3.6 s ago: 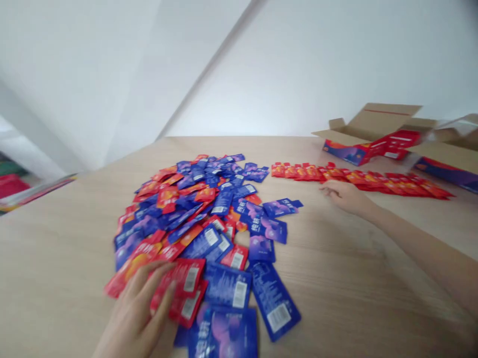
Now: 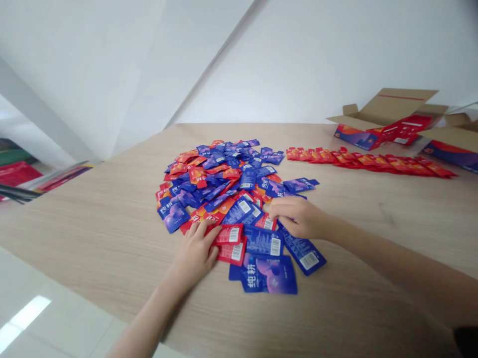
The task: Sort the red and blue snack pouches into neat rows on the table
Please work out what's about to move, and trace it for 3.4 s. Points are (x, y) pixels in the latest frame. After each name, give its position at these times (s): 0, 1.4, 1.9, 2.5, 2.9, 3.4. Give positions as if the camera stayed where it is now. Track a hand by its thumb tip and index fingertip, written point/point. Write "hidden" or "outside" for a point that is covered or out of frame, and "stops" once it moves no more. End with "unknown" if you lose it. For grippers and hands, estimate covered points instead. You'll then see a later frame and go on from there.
red snack pouch: (226, 235) (425, 148) (428, 158) hidden hidden hidden
red snack pouch: (231, 253) hidden hidden (239, 251) (222, 251) (218, 268)
right hand: (281, 215)/(272, 225) (450, 151)/(436, 145) (421, 163)/(412, 157) (393, 224)/(380, 220) (368, 247)/(356, 247) (229, 292)/(230, 267)

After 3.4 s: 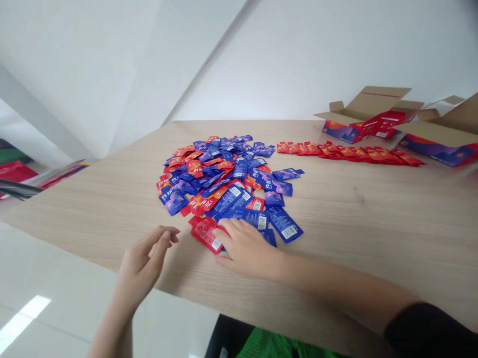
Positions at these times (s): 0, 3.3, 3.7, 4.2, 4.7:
pair of red snack pouches: hidden (208, 141) (201, 136) (186, 124) (259, 212)
right hand: (219, 255)/(220, 238) (203, 149)/(205, 145) unknown

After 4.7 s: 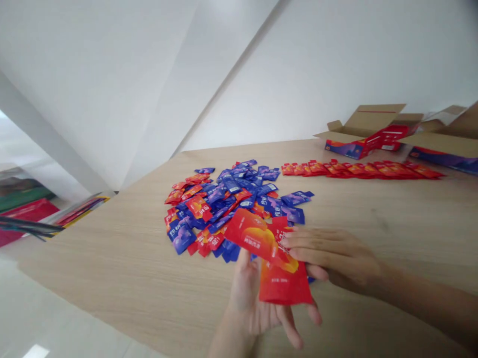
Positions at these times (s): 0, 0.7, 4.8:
pair of red snack pouches: (273, 257) (349, 282) hidden
left hand: (262, 238)/(303, 244) (327, 260)/(354, 282) unknown
right hand: (315, 276)/(290, 259) (384, 249)/(382, 257) (264, 181)/(261, 178)

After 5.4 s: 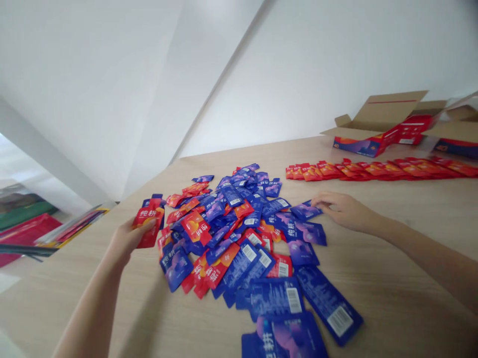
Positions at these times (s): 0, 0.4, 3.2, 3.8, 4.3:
red snack pouch: (148, 223) (301, 261) hidden hidden hidden
blue snack pouch: (156, 202) (306, 221) (304, 281) stops
left hand: (163, 219)/(158, 218) (319, 270)/(303, 245) unknown
right hand: (318, 207)/(311, 210) (329, 239)/(312, 236) (288, 181)/(285, 181) (192, 220)/(195, 212) (206, 226)/(203, 226)

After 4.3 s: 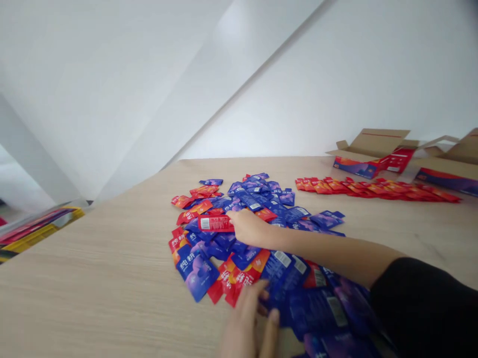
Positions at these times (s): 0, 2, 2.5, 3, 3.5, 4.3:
red snack pouch: (216, 224) (388, 183) hidden hidden hidden hidden
pair of red snack pouches: (204, 191) (204, 191) (204, 191) (223, 204) (271, 236) (396, 238)
right hand: (235, 225)/(230, 225) (391, 184)/(378, 182) (225, 188)/(223, 187) unknown

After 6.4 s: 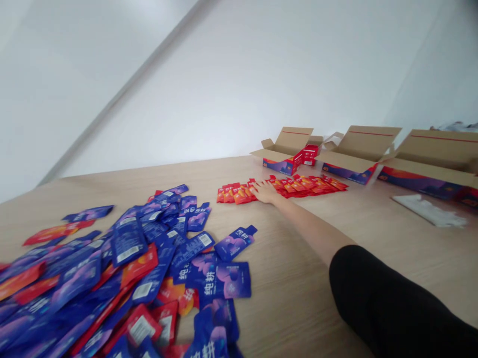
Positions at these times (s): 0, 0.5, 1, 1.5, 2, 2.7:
red snack pouch: (140, 267) (140, 267) (135, 277) (119, 286) (214, 236) (282, 251)
right hand: (253, 188)/(254, 182) (181, 236)/(185, 235) (134, 295)/(144, 266) (126, 298)/(121, 282) (237, 251)/(223, 234) (294, 273)/(278, 255)

